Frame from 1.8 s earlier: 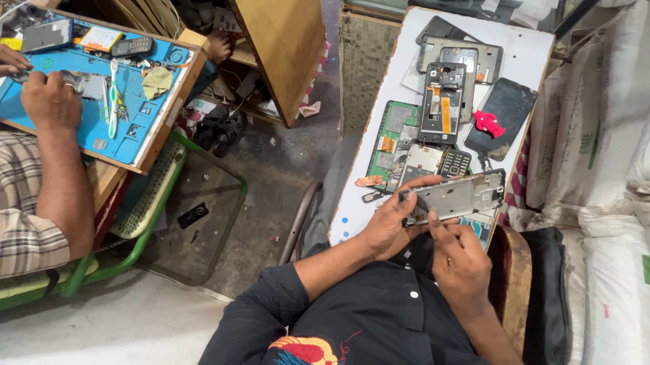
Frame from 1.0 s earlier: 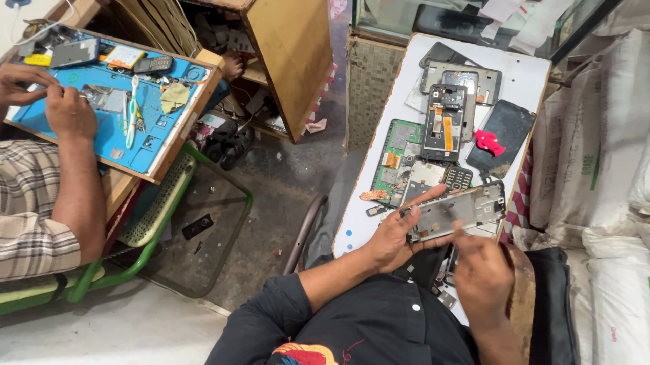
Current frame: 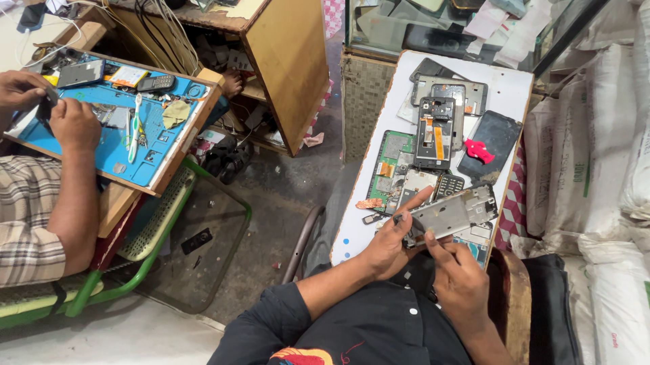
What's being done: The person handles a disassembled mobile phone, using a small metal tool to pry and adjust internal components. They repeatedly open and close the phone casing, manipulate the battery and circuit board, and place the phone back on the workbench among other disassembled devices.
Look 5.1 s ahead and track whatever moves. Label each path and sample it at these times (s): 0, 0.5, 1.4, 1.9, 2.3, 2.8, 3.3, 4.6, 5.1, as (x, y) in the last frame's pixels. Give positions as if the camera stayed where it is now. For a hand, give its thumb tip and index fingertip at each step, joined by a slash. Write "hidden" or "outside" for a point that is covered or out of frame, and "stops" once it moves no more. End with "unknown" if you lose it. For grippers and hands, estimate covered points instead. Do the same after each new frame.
small black brush tool: (422, 229) (422, 231) (465, 216) (478, 215) (489, 210) (492, 208) (470, 214) (477, 217) (494, 211)
left hand: (405, 212)/(430, 192) (403, 213)/(432, 199) (407, 214)/(431, 197) (411, 220)/(440, 204) (415, 223)/(442, 206) (418, 223)/(440, 202) (420, 225)/(441, 207) (424, 233)/(443, 209) (430, 237)/(446, 210)
right hand: (440, 258)/(430, 235) (438, 257)/(428, 235) (478, 247)/(470, 219) (484, 241)/(479, 216) (486, 236)/(484, 220) (493, 240)/(490, 224) (475, 235)/(473, 233) (479, 238)/(481, 221) (486, 234)/(494, 219)

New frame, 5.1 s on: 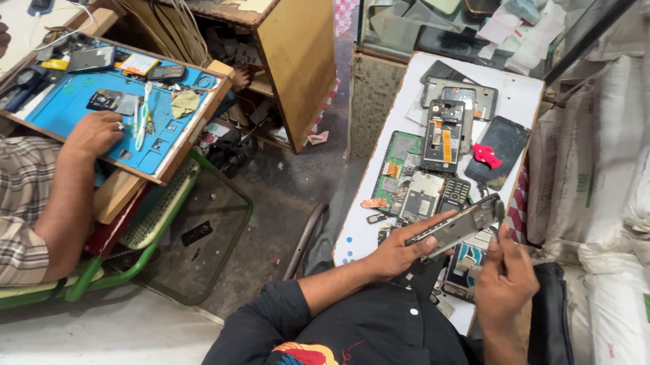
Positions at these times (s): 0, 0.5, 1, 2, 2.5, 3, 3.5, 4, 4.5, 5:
gray metal phone frame: (457, 228) (457, 232) (458, 229) (460, 232) (465, 232) (459, 231) (452, 234) (455, 232) (441, 241) (440, 241)
small black brush tool: (501, 217) (486, 224) (464, 227) (506, 221) (486, 225) (466, 232) (456, 233) (476, 227) (476, 224) (447, 234)
left hand: (436, 241)/(453, 215) (436, 239)/(454, 217) (434, 233)/(450, 217) (437, 240)/(454, 215) (445, 259)/(459, 218) (427, 242)/(449, 216) (429, 230)/(444, 218) (437, 239)/(450, 218) (433, 243)/(444, 220) (426, 237)/(452, 207)
right hand: (492, 240)/(500, 225) (483, 244)/(489, 232) (466, 253)/(468, 243) (498, 249)/(500, 239) (484, 249)/(487, 234) (471, 250)/(466, 231) (470, 258)/(462, 237) (485, 250)/(482, 235) (480, 249)/(479, 231) (454, 256)/(457, 238)

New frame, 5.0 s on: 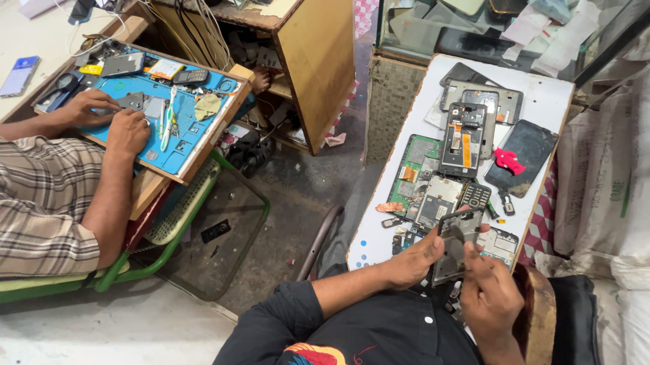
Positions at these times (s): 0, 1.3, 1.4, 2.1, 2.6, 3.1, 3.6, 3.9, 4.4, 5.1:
gray metal phone frame: (454, 245) (451, 252) (451, 250) (451, 252) (451, 254) (449, 251) (450, 252) (451, 253) (452, 251) (444, 257)
small black brush tool: (462, 238) (468, 236) (471, 236) (466, 236) (486, 231) (459, 237) (485, 233) (474, 238) (474, 239) (466, 235)
left hand: (439, 240)/(467, 210) (438, 241)/(465, 209) (439, 240)/(464, 210) (437, 238)/(464, 208) (439, 238)/(463, 206) (436, 237)/(463, 204) (439, 241)/(459, 209) (440, 243)/(464, 210) (440, 246)/(466, 209) (419, 232)/(454, 212)
right hand: (468, 261)/(471, 243) (474, 260)/(478, 240) (478, 259)/(477, 242) (473, 259)/(472, 239) (483, 254)/(486, 236) (464, 259)/(467, 243) (481, 254)/(485, 238) (473, 257)/(473, 243) (477, 257)/(479, 244) (470, 258)/(468, 239)

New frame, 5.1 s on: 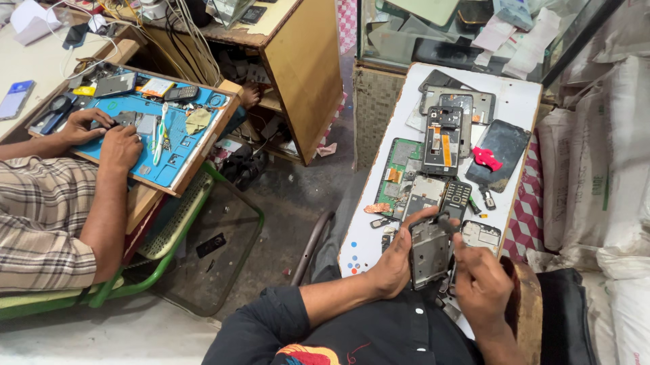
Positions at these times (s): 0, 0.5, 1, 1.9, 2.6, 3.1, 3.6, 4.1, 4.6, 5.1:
small black brush tool: (451, 230) (439, 231) (446, 229) (452, 227) (438, 236) (445, 230) (451, 232) (442, 240) (459, 230) (451, 233)

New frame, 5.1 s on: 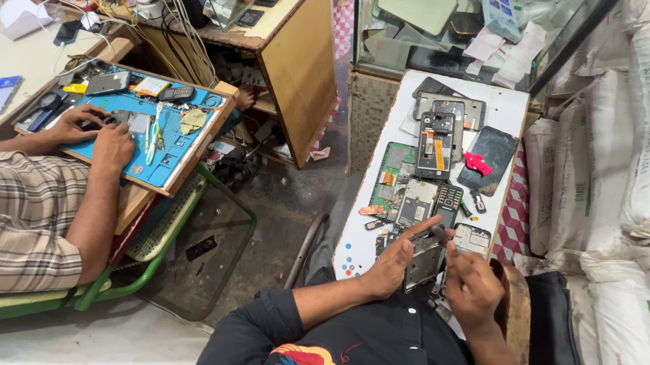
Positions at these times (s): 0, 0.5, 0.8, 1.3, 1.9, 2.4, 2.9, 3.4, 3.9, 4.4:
small black brush tool: (445, 238) (433, 245) (433, 244) (447, 233) (446, 233) (436, 238) (437, 240) (437, 239) (437, 237) (441, 233)
left hand: (407, 243)/(439, 218) (404, 240)/(438, 218) (405, 240)/(440, 218) (404, 239)/(436, 218) (400, 235)/(433, 217) (401, 234)/(436, 217) (402, 236)/(435, 221) (396, 234)/(431, 218) stops
right hand: (449, 254)/(448, 241) (441, 260)/(438, 245) (442, 258)/(440, 247) (446, 254)/(447, 238) (447, 253)/(446, 235) (442, 258)/(440, 243) (441, 255)/(437, 249) (441, 255)/(440, 242) (439, 257)/(440, 239) (443, 255)/(444, 237)

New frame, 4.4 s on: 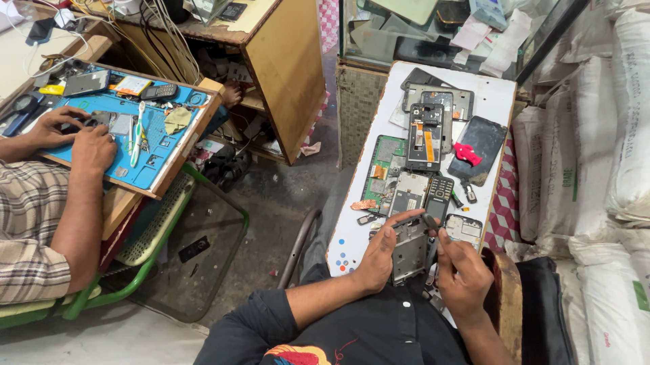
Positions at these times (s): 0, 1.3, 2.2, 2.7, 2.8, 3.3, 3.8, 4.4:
small black brush tool: (436, 226) (444, 225) (414, 237) (436, 225) (427, 230) (423, 234) (441, 226) (417, 238)
right hand: (438, 248)/(438, 230) (443, 246)/(446, 229) (429, 254)/(421, 238) (438, 245)/(439, 228) (433, 248)/(431, 235) (432, 252)/(428, 237) (442, 246)/(445, 229) (430, 254)/(426, 239)

